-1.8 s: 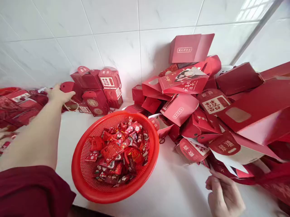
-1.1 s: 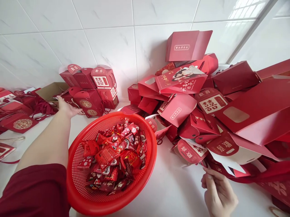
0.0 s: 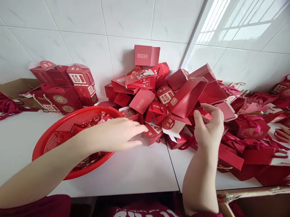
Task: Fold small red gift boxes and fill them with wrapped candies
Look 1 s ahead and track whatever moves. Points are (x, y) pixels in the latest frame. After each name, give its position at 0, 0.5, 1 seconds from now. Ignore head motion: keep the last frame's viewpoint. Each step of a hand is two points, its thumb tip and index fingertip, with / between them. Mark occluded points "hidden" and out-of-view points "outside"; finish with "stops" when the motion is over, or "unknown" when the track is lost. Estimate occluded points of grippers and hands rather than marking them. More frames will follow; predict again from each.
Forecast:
left hand: (139, 141)/(148, 136) (140, 125)/(146, 123) (148, 153)/(152, 152)
right hand: (196, 112)/(200, 105) (156, 115)/(150, 114) (152, 117)/(156, 115)

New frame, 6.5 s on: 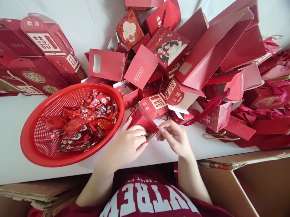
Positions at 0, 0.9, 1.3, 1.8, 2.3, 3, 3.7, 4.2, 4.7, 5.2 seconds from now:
small red gift box with cord handle: (142, 124) (142, 124) (139, 123) (140, 127) (139, 126) (138, 118) (145, 137) (131, 132) (133, 131) (134, 130)
left hand: (146, 141)/(145, 143) (138, 133)/(142, 135) (126, 131)/(136, 132) (119, 132)/(135, 134) (121, 130)/(135, 132) (123, 120)/(132, 112) (146, 137)/(144, 139) (144, 152)/(135, 149) (136, 142)/(136, 143) (136, 142)/(136, 140)
right hand: (159, 132)/(155, 129) (153, 129)/(147, 128) (149, 130)/(149, 133) (149, 132)/(155, 142) (144, 128)/(148, 121) (157, 118)/(160, 119) (107, 111)/(106, 113) (108, 132)/(93, 125) (106, 129)/(93, 121) (101, 129)/(89, 119)

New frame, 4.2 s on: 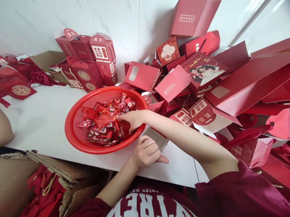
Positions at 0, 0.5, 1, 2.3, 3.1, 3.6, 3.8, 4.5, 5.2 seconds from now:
small red gift box with cord handle: (156, 137) (157, 137) (156, 136) (157, 128) (162, 131) (161, 132) stops
shiny red wrapped candy: hidden hidden (123, 119) (169, 126) (166, 132) (159, 133) (159, 133) hidden hidden
left hand: (169, 161)/(156, 156) (157, 149)/(158, 150) (156, 149)/(158, 147) (162, 146)/(159, 146) (159, 144)/(166, 143) stops
right hand: (131, 131)/(119, 122) (130, 128)/(120, 118) (126, 127)/(118, 116) (171, 136)/(164, 118) (173, 127)/(167, 130) (167, 126)/(163, 130) (160, 115)/(153, 120) (138, 124)/(130, 122) (125, 107)/(123, 106)

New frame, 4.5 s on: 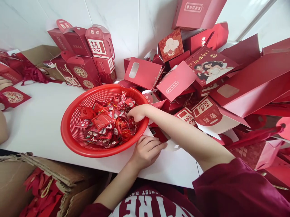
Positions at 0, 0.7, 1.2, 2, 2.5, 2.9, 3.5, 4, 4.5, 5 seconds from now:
small red gift box with cord handle: (159, 135) (161, 135) (161, 135) (162, 133) (163, 136) (164, 132) (160, 128) (163, 130) stops
pink and white wrapped candy: hidden (118, 111) (119, 117) hidden hidden hidden hidden hidden hidden hidden
red wrapped candy printed 520: hidden hidden hidden (134, 130) (141, 124) (167, 134) (163, 133) (160, 133) stops
right hand: (138, 124)/(130, 122) (124, 107)/(122, 105) (127, 112)/(125, 113) (134, 136)/(134, 137) (151, 120)/(148, 123) (177, 128)/(177, 133) (167, 137)/(162, 140) (184, 128)/(176, 131) (174, 127)/(168, 122) (162, 112)/(162, 115)

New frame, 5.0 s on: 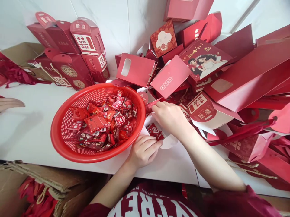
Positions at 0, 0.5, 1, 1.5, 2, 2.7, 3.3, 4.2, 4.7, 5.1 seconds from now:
small red gift box with cord handle: (156, 131) (158, 133) (158, 135) (159, 137) (160, 142) (158, 132) (160, 134) (166, 138) (161, 133) (161, 135)
red and gold wrapped candy: hidden hidden hidden hidden (117, 127) (159, 123) (159, 133) hidden hidden hidden
left hand: (157, 146)/(163, 143) (158, 148)/(163, 145) (157, 148)/(163, 146) (157, 147)/(163, 145) (157, 147)/(163, 145) (157, 144)/(163, 142) (164, 159)/(163, 151) (162, 151)/(160, 140) (160, 146)/(157, 127) (161, 149)/(157, 127)
right hand: (157, 111)/(156, 114) (138, 105)/(136, 109) (130, 125)/(113, 127) (119, 124)/(116, 129) (120, 125)/(117, 128) (164, 126)/(158, 125) (175, 144)/(170, 140) (171, 134)/(164, 121) (165, 147)/(164, 147) (162, 151)/(161, 149)

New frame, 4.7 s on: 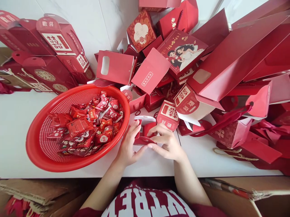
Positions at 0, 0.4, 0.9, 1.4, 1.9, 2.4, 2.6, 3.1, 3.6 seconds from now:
small red gift box with cord handle: (145, 132) (145, 134) (145, 129) (146, 130) (146, 129) (147, 130) (153, 131) (151, 130) (151, 146)
left hand: (146, 145)/(140, 127) (147, 148)/(140, 126) (140, 141)/(143, 128) (142, 141)/(145, 133) (142, 142)/(144, 132) (148, 142)/(148, 127) (156, 140)/(156, 119) (156, 142)/(154, 116) (150, 158)/(154, 133)
right hand: (148, 146)/(149, 147) (146, 151)/(146, 148) (148, 139)/(143, 131) (152, 131)/(147, 118) (153, 132)/(147, 130) (158, 132)/(153, 129) (170, 131)/(168, 128) stops

